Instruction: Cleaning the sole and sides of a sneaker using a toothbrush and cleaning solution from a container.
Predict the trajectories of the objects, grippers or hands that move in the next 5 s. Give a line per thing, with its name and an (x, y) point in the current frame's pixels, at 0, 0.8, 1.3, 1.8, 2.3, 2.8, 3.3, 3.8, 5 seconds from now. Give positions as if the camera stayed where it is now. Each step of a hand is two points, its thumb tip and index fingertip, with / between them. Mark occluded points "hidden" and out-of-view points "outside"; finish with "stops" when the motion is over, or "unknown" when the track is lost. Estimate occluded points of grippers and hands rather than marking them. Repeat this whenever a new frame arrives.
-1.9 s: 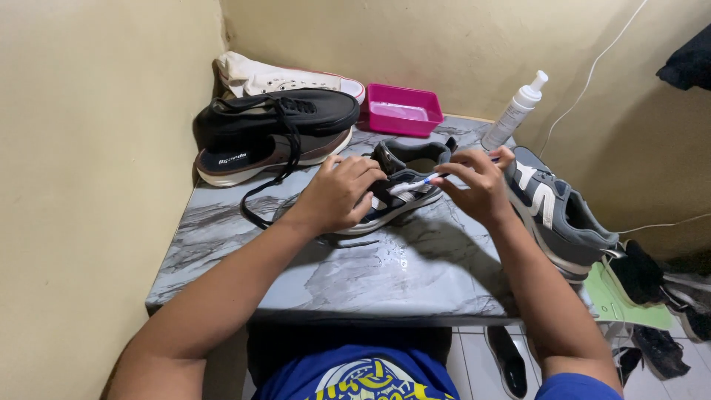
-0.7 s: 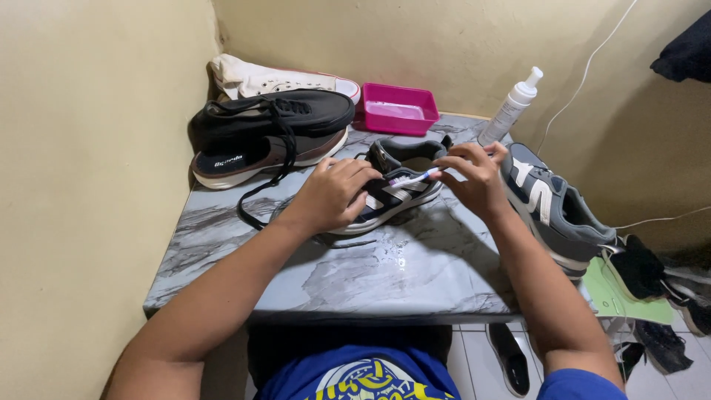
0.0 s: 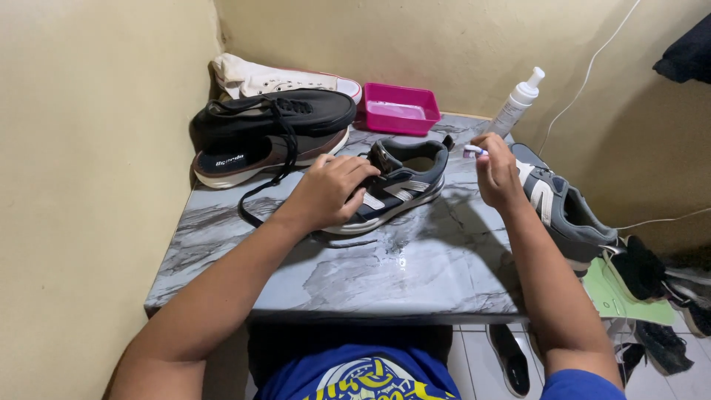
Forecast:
white and blue toothbrush: (478, 152) (445, 174) (475, 110) (430, 105) (422, 100) (428, 95) (424, 97) (426, 97) (434, 97)
left hand: (362, 191)/(376, 172) (359, 193)/(354, 178) (363, 194)/(358, 180) (375, 196)/(385, 167) (376, 200)/(389, 171) (375, 199)/(388, 170) (378, 197)/(388, 164) (381, 195)/(391, 168) (385, 189)/(394, 166)
right hand: (480, 160)/(474, 162) (429, 182)/(439, 176) (473, 124)/(468, 123) (437, 105)/(435, 110) (430, 104)/(432, 105) (434, 98)/(432, 102) (430, 101)/(428, 103) (434, 102)/(430, 105) (441, 104)/(437, 105)

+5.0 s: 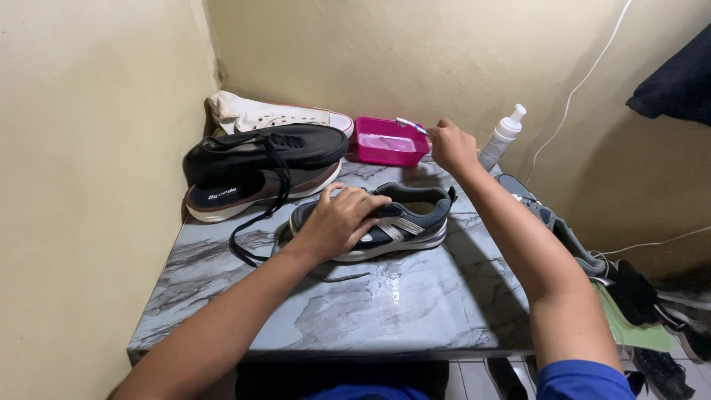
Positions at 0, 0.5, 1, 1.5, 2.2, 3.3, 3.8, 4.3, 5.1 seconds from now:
white and blue toothbrush: (424, 131) (426, 129) (429, 132) (440, 175) (425, 200) (428, 201) (430, 210) (422, 210) (424, 208)
left hand: (378, 222)/(386, 200) (377, 224)/(379, 207) (364, 218)/(376, 203) (367, 220)/(373, 206) (364, 225)/(373, 206) (363, 224)/(368, 206) (363, 224)/(368, 207) (362, 217)/(364, 210) (367, 222)/(371, 204)
right hand: (431, 137)/(428, 138) (433, 136)/(431, 135) (438, 137)/(433, 135) (453, 181)/(443, 172) (442, 200)/(430, 195) (454, 201)/(436, 197) (452, 212)/(437, 208) (443, 213)/(428, 209) (447, 213)/(433, 209)

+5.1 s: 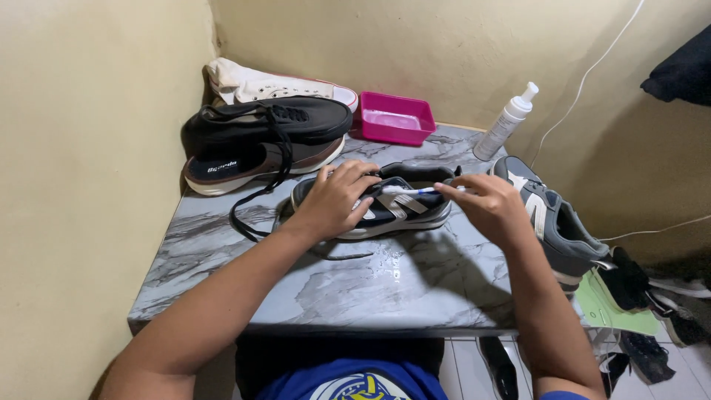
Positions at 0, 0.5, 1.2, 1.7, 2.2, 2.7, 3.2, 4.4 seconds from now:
white and blue toothbrush: (430, 189) (424, 198) (447, 198) (445, 206) (443, 207) (445, 202) (437, 182) (434, 178)
right hand: (453, 194)/(440, 190) (447, 205)/(432, 200) (464, 209)/(451, 196) (461, 222)/(451, 206) (455, 222)/(447, 208) (464, 220)/(452, 204) (455, 187)/(443, 178) (454, 174)/(437, 171)

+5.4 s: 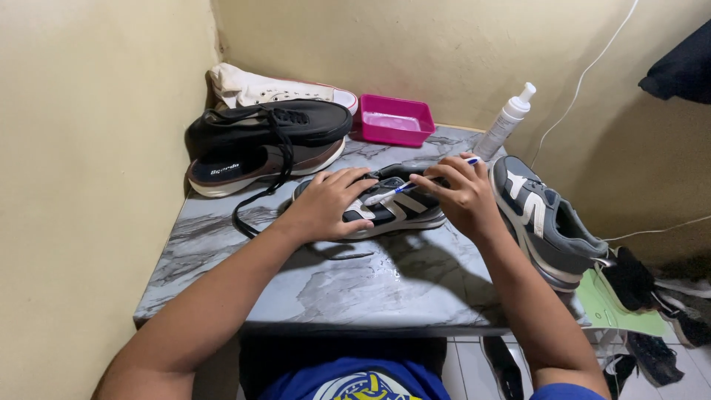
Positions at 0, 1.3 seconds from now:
white and blue toothbrush: (413, 184) (450, 175)
right hand: (430, 182)/(412, 178) (472, 171)/(452, 169)

